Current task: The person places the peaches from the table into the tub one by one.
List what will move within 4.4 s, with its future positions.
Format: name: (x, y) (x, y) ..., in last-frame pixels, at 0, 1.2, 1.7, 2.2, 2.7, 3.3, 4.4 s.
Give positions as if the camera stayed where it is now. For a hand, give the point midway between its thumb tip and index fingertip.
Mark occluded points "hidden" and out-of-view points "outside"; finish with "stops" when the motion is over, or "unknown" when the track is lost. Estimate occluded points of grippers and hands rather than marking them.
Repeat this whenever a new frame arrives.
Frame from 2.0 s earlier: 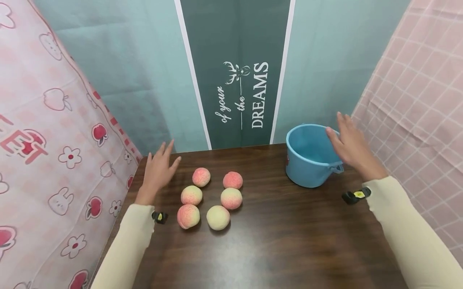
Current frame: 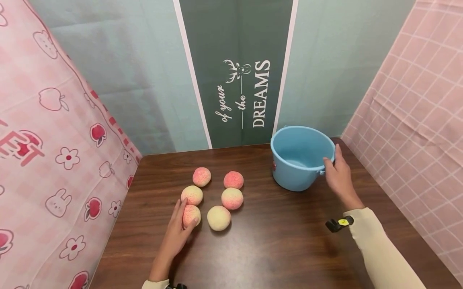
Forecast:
blue plastic bucket: (300, 158) (288, 157) stops
pink and yellow peach: (190, 216) (190, 216) (190, 216) (190, 208) (195, 196) (202, 188) (221, 183)
left hand: (194, 210) (196, 213) (196, 213) (196, 205) (202, 193) (207, 185) (229, 180)
right hand: (341, 150) (326, 147) (326, 147) (326, 147) (327, 147) (326, 149) (328, 155)

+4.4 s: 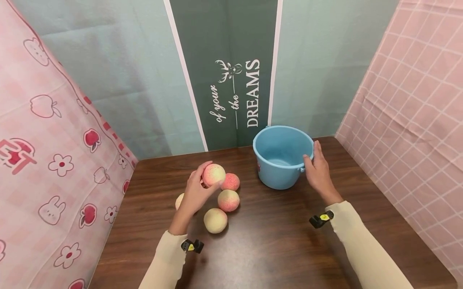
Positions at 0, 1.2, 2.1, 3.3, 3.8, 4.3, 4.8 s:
pink and yellow peach: (213, 176) (230, 166) (239, 155) (250, 149) (253, 149) (255, 149) (257, 147)
left hand: (221, 173) (239, 162) (248, 151) (259, 145) (262, 145) stops

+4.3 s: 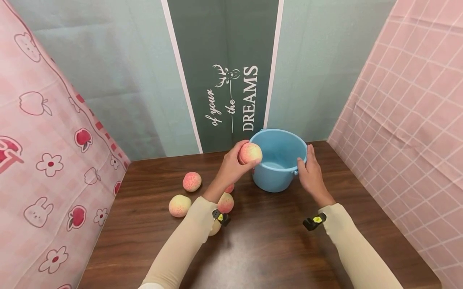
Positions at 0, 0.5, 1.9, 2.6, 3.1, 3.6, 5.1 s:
pink and yellow peach: (250, 154) (252, 152) (258, 148) (266, 149) (269, 149) (264, 161) hidden
left hand: (259, 151) (260, 149) (267, 144) (276, 145) (280, 146) (276, 144) (248, 149)

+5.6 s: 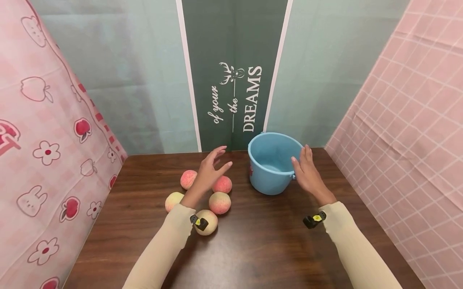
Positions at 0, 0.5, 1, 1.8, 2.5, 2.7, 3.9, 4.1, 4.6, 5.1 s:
left hand: (233, 155) (224, 161) (212, 163) (188, 171) (176, 181) (174, 186) (180, 200) stops

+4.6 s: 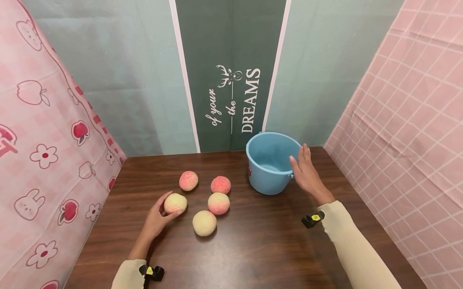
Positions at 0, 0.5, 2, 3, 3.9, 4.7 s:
yellow peach with pink blush: (175, 205) (176, 203) (179, 192) (189, 185) (199, 172) (219, 162)
left hand: (179, 204) (179, 203) (181, 191) (191, 184) (202, 170) (223, 162)

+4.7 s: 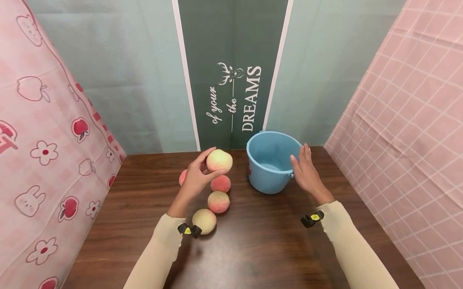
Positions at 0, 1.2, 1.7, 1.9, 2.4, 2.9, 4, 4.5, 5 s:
yellow peach with pink blush: (219, 161) (236, 156) (241, 155) (243, 155) (248, 155) (254, 154) (261, 151) (265, 152) (268, 153)
left hand: (223, 161) (241, 154) (246, 153) (248, 153) (254, 153) (261, 152) (269, 149) (273, 149) (276, 152)

